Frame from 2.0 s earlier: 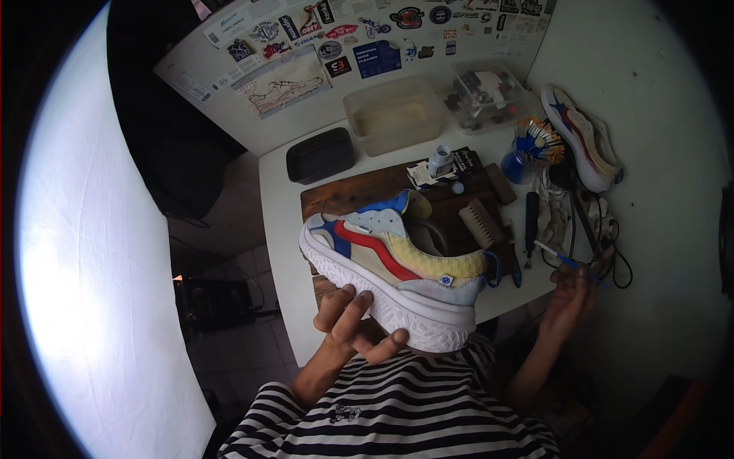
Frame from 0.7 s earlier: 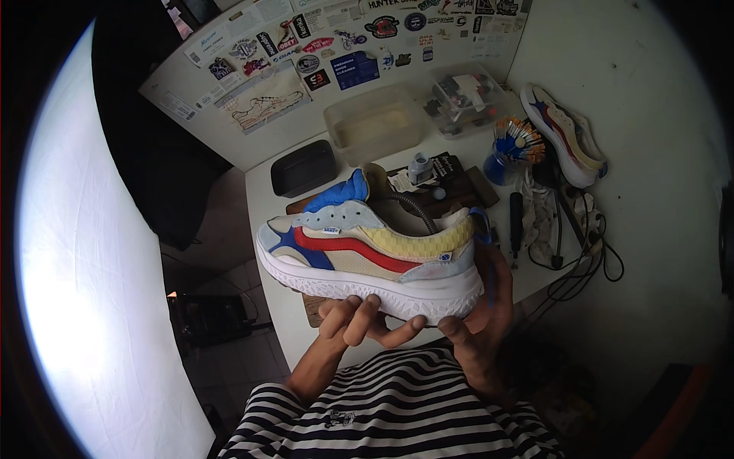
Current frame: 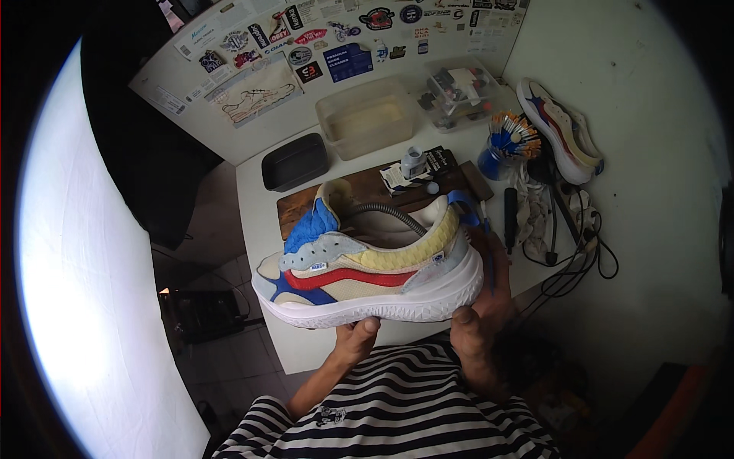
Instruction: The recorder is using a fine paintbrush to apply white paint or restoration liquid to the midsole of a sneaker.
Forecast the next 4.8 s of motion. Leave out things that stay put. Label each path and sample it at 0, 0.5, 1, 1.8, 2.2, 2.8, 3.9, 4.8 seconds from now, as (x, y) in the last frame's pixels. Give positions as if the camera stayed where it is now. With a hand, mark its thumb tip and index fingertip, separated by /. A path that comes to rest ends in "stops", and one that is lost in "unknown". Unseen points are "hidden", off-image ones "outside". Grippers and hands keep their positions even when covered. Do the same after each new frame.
multicolored sneaker with white sole: (367, 270) (336, 265) (325, 260) (326, 248) (328, 249) (329, 255) (329, 252) (325, 248)
thin blue paintbrush: (491, 247) (502, 269) (517, 268) (476, 144) (434, 122) (420, 122) (442, 116) (469, 230)
left hand: (366, 322)/(371, 299) (307, 296)/(331, 261) (295, 289)/(316, 253) (346, 277)/(345, 265) (353, 282)/(351, 271) (357, 285)/(353, 273) (357, 284)/(354, 272) (352, 276)/(349, 271)
right hand: (465, 311)/(492, 230) (470, 321)/(511, 238) (509, 276)/(517, 242) (485, 148)/(475, 138) (431, 126)/(435, 122) (416, 126)/(424, 127) (437, 118)/(443, 119) (487, 228)/(481, 218)

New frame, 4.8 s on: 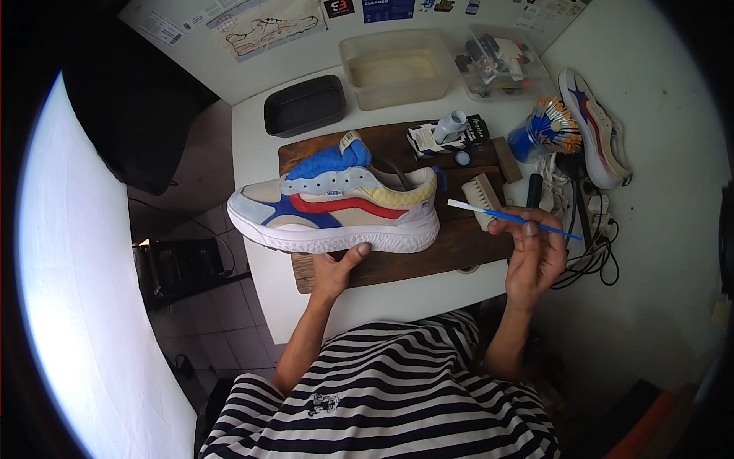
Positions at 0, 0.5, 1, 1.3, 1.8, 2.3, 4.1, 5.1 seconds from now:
thin blue paintbrush: (514, 219) (476, 238) (474, 235) (470, 236) (469, 236) (471, 237) (468, 243) (528, 111)
right hand: (533, 222)/(529, 209) (482, 241)/(480, 229) (477, 237)/(477, 225) (470, 238)/(473, 227) (471, 239)/(473, 227) (470, 239)/(473, 227) (468, 243)/(473, 232) (525, 115)/(526, 110)

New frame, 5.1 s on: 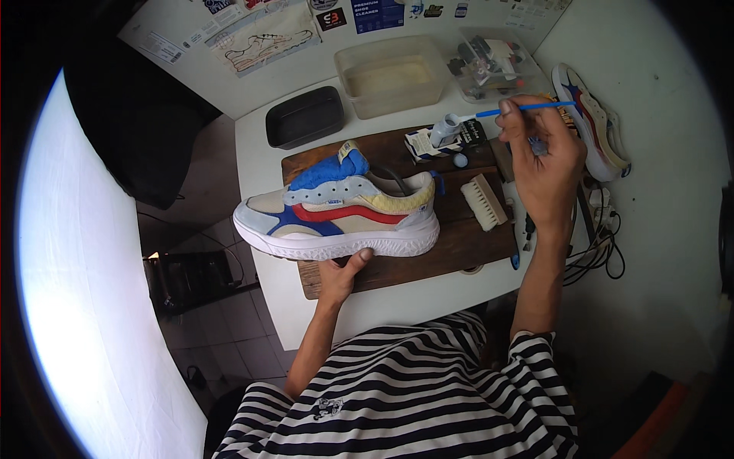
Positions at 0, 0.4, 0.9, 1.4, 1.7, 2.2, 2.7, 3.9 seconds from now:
thin blue paintbrush: (516, 109) (468, 98) (482, 90) (493, 109) (499, 117) (517, 124) (491, 229) (479, 233)
right hand: (513, 113)/(514, 109) (465, 101)/(472, 104) (479, 92)/(485, 96) (488, 112)/(489, 108) (493, 122)/(494, 114) (510, 128)/(510, 121) (493, 228)/(492, 222) (476, 231)/(479, 227)

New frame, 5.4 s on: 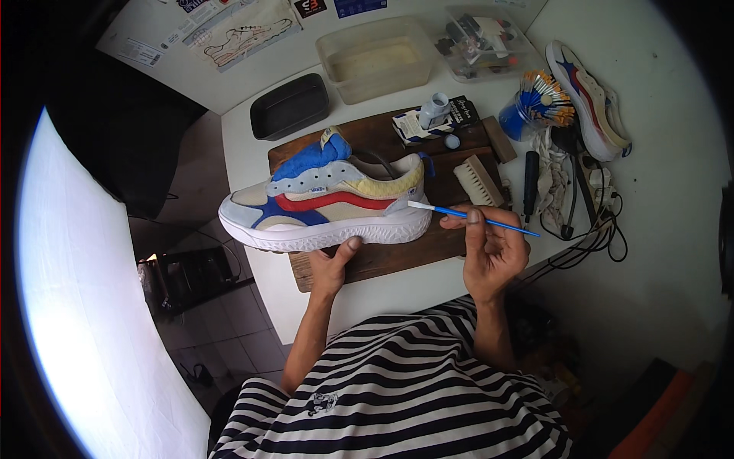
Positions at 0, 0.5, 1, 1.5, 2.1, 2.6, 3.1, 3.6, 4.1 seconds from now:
thin blue paintbrush: (474, 218) (475, 219) (469, 218) (462, 224) (475, 218) (479, 213) (479, 68) (460, 66) (461, 80)
right hand: (471, 215)/(474, 210) (468, 217)/(472, 211) (467, 215)/(470, 209) (460, 220)/(464, 214) (474, 215)/(474, 212) (481, 211)/(481, 206) (475, 69)/(482, 73) (453, 72)/(461, 75) (461, 82)/(467, 80)

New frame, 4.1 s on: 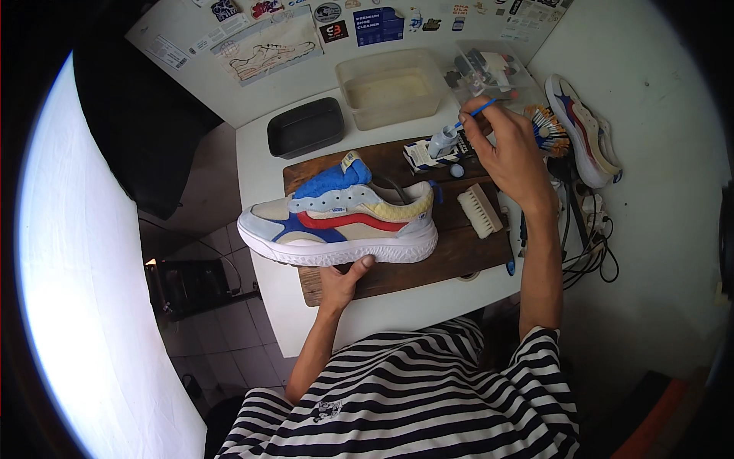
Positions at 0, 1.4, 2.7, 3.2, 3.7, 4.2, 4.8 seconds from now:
thin blue paintbrush: (471, 116) (472, 237) (479, 235) (476, 237) (479, 241) (449, 269) (447, 270)
right hand: (471, 118)/(477, 116) (473, 236)/(474, 231) (483, 233)/(482, 231) (477, 235)/(478, 233) (476, 239)/(478, 234) (444, 257)/(453, 252) (438, 258)/(450, 252)

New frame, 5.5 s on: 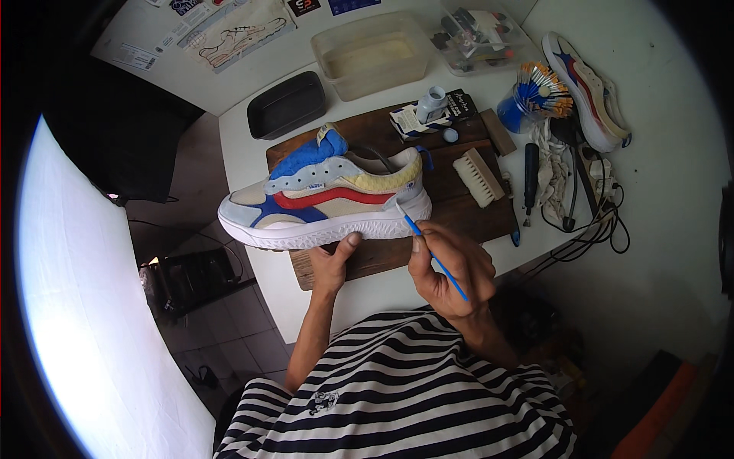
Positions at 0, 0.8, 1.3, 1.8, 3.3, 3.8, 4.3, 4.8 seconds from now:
thin blue paintbrush: (432, 252) (463, 220) (470, 217) (477, 214) (469, 210) stops
right hand: (425, 235)/(436, 231) (461, 216)/(464, 212) (470, 212)/(470, 208) (475, 210)/(477, 207) (475, 208)/(475, 205) (472, 210)/(472, 207) (463, 209)/(465, 205) (471, 207)/(472, 205)

